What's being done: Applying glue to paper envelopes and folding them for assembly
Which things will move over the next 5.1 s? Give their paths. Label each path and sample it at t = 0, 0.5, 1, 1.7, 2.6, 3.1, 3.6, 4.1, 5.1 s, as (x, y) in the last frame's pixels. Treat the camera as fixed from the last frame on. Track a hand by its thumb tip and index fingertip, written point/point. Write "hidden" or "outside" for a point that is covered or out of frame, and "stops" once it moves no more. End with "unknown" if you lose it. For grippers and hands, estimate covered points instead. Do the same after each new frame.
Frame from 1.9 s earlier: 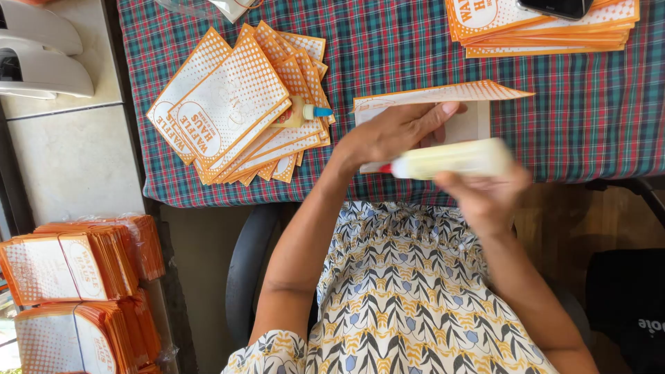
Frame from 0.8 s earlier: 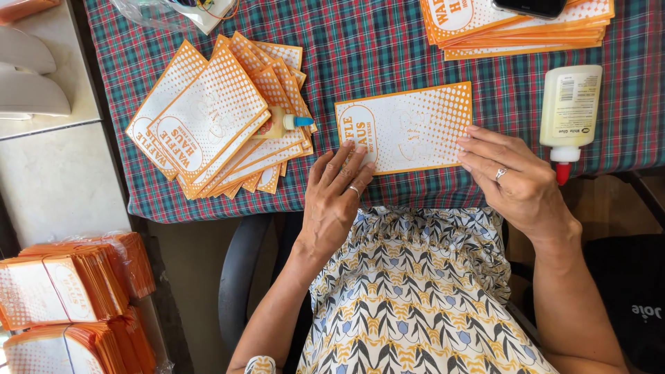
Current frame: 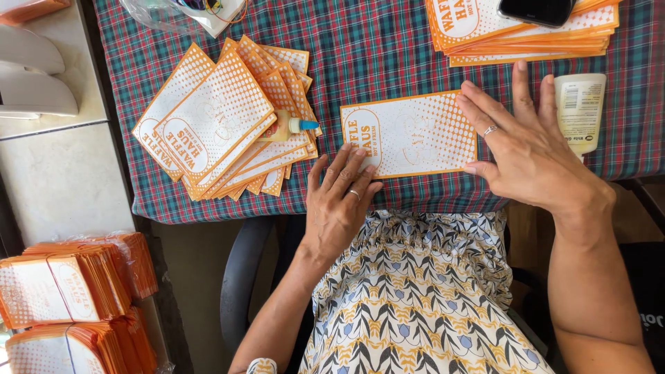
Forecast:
large white glue bottle with red tip: (580, 114) (580, 114) (580, 114) (580, 114) (580, 114) (580, 114) (580, 114) (580, 122) (605, 114)
small glue bottle with blue cap: (284, 126) (284, 126) (284, 126) hidden (308, 135) (228, 114) (216, 115) stops
orange and white Waffle Haus envelope: (409, 135) (409, 138) (407, 141) (223, 105) (209, 112) stops
orange and white Waffle Haus envelope: (490, 19) (490, 19) (490, 19) outside (376, 147) (392, 143) (412, 132) (430, 131) (424, 117)
left hand: (382, 183)/(374, 169) (400, 143)/(409, 103) (360, 140)/(340, 114) (185, 164)/(199, 111) (304, 138)/(310, 112) (226, 138)/(225, 97) (413, 178)/(410, 153) (394, 157)/(380, 157) (437, 161)/(446, 144)
right hand: (475, 173)/(459, 96) (470, 174)/(461, 99) (475, 127)/(477, 83) (492, 33)/(471, 23) (382, 185)/(379, 173) (381, 185)/(378, 172) (520, 129)/(520, 115) (555, 135)/(588, 107) (588, 125)/(647, 107)

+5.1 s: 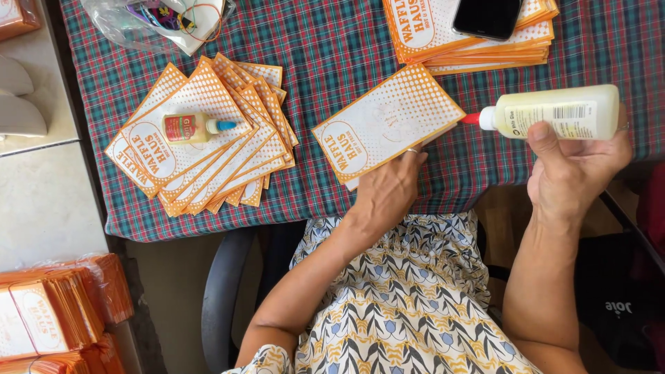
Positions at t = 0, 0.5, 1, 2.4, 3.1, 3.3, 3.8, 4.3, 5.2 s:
large white glue bottle with red tip: (549, 114) (500, 104) (482, 80) (382, 183) (532, 100) (533, 110) stops
orange and white Waffle Haus envelope: (389, 123) (375, 128) (376, 127) (366, 132) (374, 140) (373, 142) (372, 143) (374, 146) (364, 197)
left hand: (408, 165)/(416, 149) (410, 145)/(390, 103) (417, 156)/(390, 105) (376, 126)/(386, 145) (352, 191)/(354, 186) (348, 194)/(354, 183) (356, 195)/(355, 183) (395, 159)/(389, 137) (349, 221)/(375, 180)
right hand: (536, 125)/(583, 107) (493, 114)/(527, 99) (471, 86)/(503, 63) (378, 195)/(389, 181) (504, 113)/(505, 120) (429, 163)/(427, 164) (424, 152)/(414, 131) (416, 168)/(408, 106) (443, 67)/(423, 37)

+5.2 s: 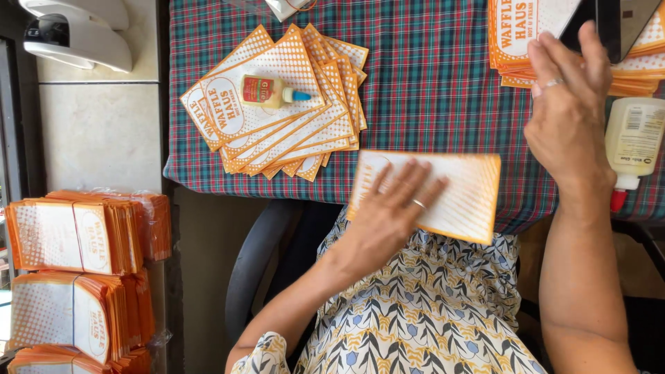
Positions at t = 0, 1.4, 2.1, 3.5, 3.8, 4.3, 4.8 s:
large white glue bottle with red tip: (633, 142) (633, 142) (633, 142) (639, 150) (648, 150) (613, 135) (603, 167)
small glue bottle with blue cap: (270, 92) (273, 78) (294, 107) stops
orange and white Waffle Haus envelope: (426, 194) (296, 124) stops
orange and white Waffle Haus envelope: (545, 26) (538, 41) (512, 124) (511, 148) (494, 148) (480, 149) (476, 144)
left hand: (402, 216)/(444, 179) (270, 97)/(262, 63) (442, 142)/(447, 129) (471, 182)/(493, 191) (499, 165)/(506, 132) (500, 177)/(499, 122) (497, 178)/(498, 116)
right hand: (546, 78)/(534, 43) (504, 87)/(499, 84) (528, 158)/(526, 144) (625, 158)/(650, 151) (631, 158)/outside (594, 138)/(625, 130) (586, 170)/(618, 161)

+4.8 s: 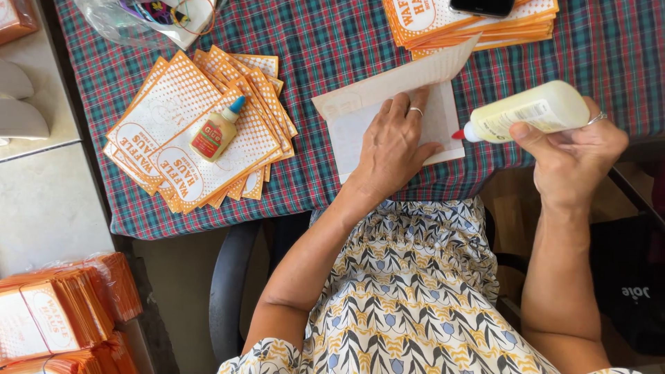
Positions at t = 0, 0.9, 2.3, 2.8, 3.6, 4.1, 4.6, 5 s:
large white glue bottle with red tip: (525, 114) (433, 164) (552, 80) stops
orange and white Waffle Haus envelope: (393, 125) (387, 122) (389, 128) (391, 129) (389, 132) (393, 134) (392, 139) (404, 137)
left hand: (440, 148)/(421, 89) (414, 119)/(426, 110) (353, 177)/(363, 166) (357, 177)/(364, 170) (393, 167)/(366, 177) (374, 133)/(382, 110) (324, 140)/(318, 107) (420, 195)/(409, 127)
right hand: (514, 121)/(540, 105) (426, 173)/(451, 180) (451, 155)/(447, 154) (450, 151)/(450, 153) (461, 160)/(442, 87) (461, 159)/(442, 90) (461, 159)/(443, 88) (448, 46)/(429, 5)

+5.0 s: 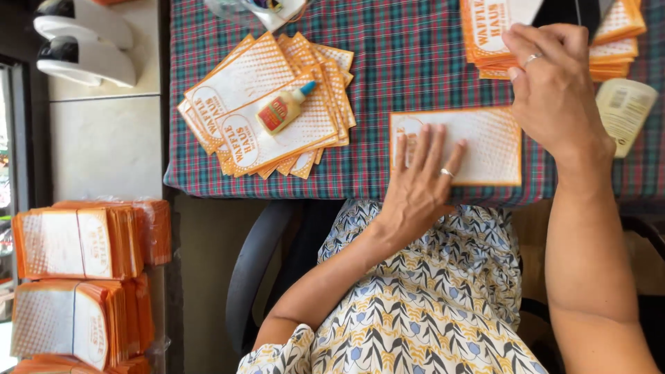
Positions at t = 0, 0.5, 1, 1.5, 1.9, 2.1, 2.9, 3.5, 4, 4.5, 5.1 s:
large white glue bottle with red tip: (621, 117) (621, 117) (621, 117) (621, 117) (621, 117) (621, 117) (621, 117) (621, 117) (604, 129) (658, 108) (590, 125)
small glue bottle with blue cap: (283, 110) (283, 110) (286, 110) (289, 110) (292, 110) (295, 104) (281, 100) (267, 115) stops
orange and white Waffle Haus envelope: (455, 148) (259, 69) (265, 84) (267, 82) (269, 79) stops
orange and white Waffle Haus envelope: (519, 26) (508, 18) (512, 17) (511, 11) (510, 1) (511, 3) (542, 2) (487, 73) (452, 92) (452, 105) (453, 106)
left hand: (455, 211)/(461, 140) (233, 104)/(238, 65) (306, 117)/(294, 114) (290, 112)/(282, 109) (266, 107)/(279, 109) (266, 108)/(283, 92) (298, 110)/(273, 87) (411, 85)/(417, 67) (459, 142)/(457, 124) (454, 149)/(445, 148) (433, 164)/(471, 156)
right hand: (516, 71)/(506, 31) (498, 63)/(499, 40) (498, 65)/(499, 49) (498, 65)/(497, 47) (496, 63)/(494, 43) (499, 62)/(498, 42) (526, 48)/(513, 43) (420, 139)/(423, 122) (592, 133)/(662, 104) (647, 115)/outside (580, 135)/(619, 120)

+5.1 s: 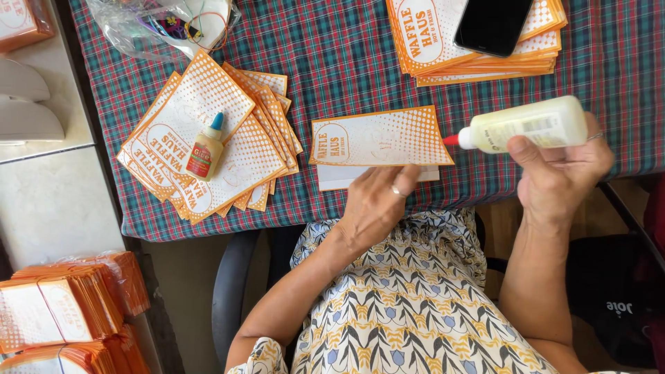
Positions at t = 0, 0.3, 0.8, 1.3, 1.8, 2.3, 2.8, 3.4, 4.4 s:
large white glue bottle with red tip: (522, 127) (519, 114) (495, 111) (491, 117) (498, 150) (431, 172) (368, 181) (545, 106) (535, 108)
orange and white Waffle Haus envelope: (379, 142) (377, 138) (372, 138) (371, 134) (373, 133) (369, 127) (369, 128) (373, 142) (373, 140)
left hand: (381, 179)/(414, 173) (411, 154)/(395, 170) (415, 160)/(404, 109) (414, 166)/(403, 110) (412, 166)/(402, 111) (392, 140)/(408, 125) (387, 133)/(404, 131) (406, 167)/(418, 163) (351, 184)/(356, 170)
right hand: (513, 139)/(548, 120) (508, 124)/(548, 104) (483, 117)/(514, 104) (478, 123)/(506, 111) (486, 158)/(514, 143) (423, 180)/(447, 171) (362, 190)/(376, 173) (540, 91)/(569, 71) (426, 168)/(420, 163)

